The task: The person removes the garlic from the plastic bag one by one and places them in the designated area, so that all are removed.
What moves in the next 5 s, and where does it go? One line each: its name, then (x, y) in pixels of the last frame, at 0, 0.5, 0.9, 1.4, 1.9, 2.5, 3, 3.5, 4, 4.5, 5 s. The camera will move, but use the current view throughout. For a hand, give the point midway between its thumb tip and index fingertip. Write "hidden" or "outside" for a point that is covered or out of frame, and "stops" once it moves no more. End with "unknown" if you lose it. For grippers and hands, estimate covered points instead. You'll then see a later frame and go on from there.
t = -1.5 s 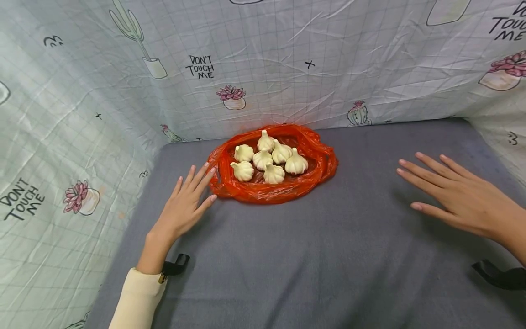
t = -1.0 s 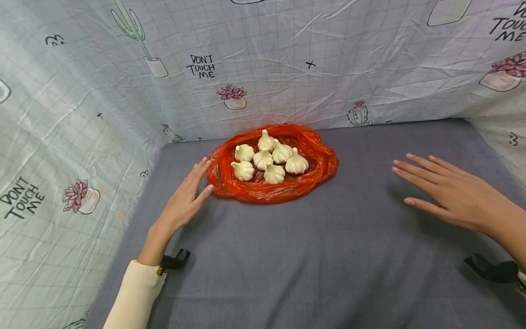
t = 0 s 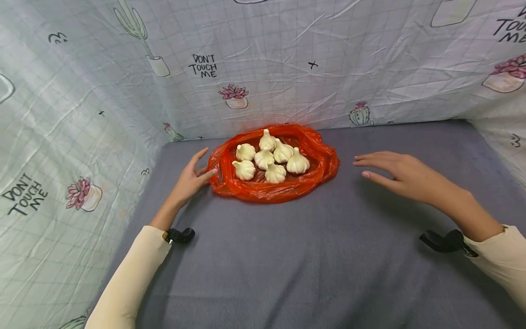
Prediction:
white garlic bulb: (298, 163) (298, 163) (298, 163) (298, 163) (298, 163) (298, 164) (300, 164) (304, 163) (307, 159) (313, 157) (319, 154)
left hand: (210, 159) (220, 164) (224, 168) (224, 170) (225, 173) stops
right hand: (358, 172) (338, 161) (320, 151) (298, 150) (295, 151) (294, 156) (297, 158) (298, 157) (301, 153) (309, 150) (315, 147)

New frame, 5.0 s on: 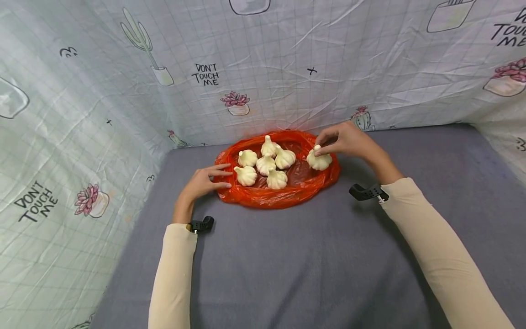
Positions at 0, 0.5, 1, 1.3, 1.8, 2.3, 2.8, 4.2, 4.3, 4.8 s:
white garlic bulb: (319, 159) (322, 159) (328, 155) (332, 153) (340, 150) (349, 146) (354, 140) stops
right hand: (315, 152) (319, 152) (325, 148) (329, 147) (337, 143) (345, 138) (354, 131) stops

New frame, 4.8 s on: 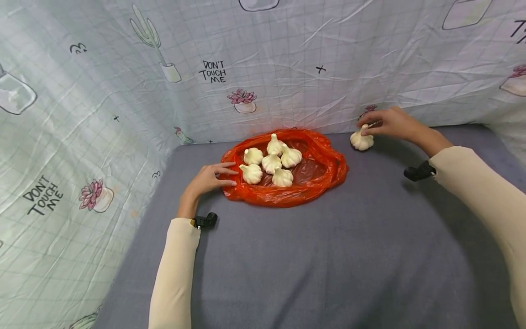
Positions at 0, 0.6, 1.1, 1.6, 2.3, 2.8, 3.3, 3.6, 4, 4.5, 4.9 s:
white garlic bulb: (291, 157) (291, 157) (291, 157) (291, 157) (291, 157) (291, 158) (293, 157) (297, 154) (302, 152) (307, 153) (312, 157)
right hand: (360, 131) (340, 130) (312, 143) (294, 146) (282, 147) (283, 150) (286, 149) (288, 146) (292, 145) (299, 147) (303, 151)

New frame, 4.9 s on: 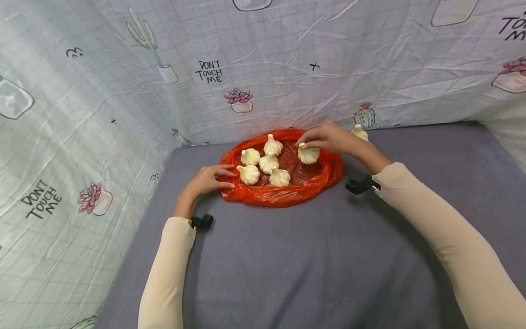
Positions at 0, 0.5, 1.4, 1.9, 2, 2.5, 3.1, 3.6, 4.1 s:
white garlic bulb: (308, 154) (315, 152) (338, 165) (358, 160) (362, 159) (372, 157) (376, 152) (384, 144) (387, 136)
right hand: (299, 147) (308, 145) (339, 154) (361, 150) (366, 149) (377, 147) (382, 141) (389, 132) (391, 124)

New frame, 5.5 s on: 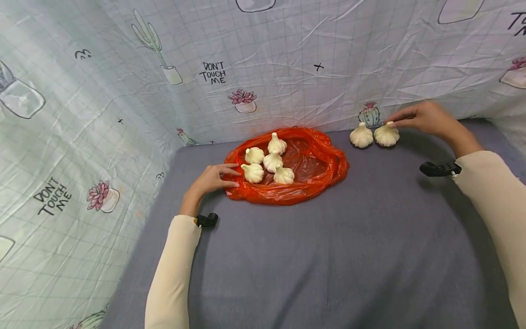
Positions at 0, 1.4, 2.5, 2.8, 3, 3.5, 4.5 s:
right hand: (388, 122) (365, 127) (304, 156) (296, 159) (290, 160) (281, 162) (276, 172)

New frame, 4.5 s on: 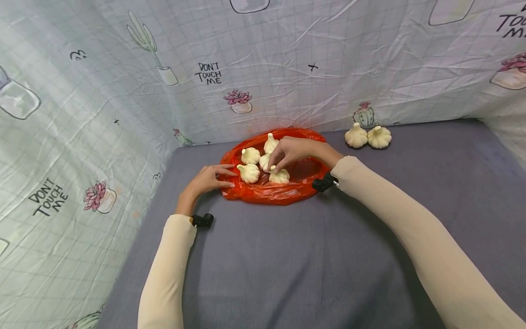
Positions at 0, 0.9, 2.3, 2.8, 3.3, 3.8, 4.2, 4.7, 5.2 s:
white garlic bulb: (279, 175) (288, 167) (303, 161) (309, 160) (317, 159) (324, 158) (329, 160) (338, 159) (353, 159)
right hand: (271, 172) (283, 163) (300, 155) (306, 153) (315, 151) (322, 150) (327, 151) (338, 150) (354, 150)

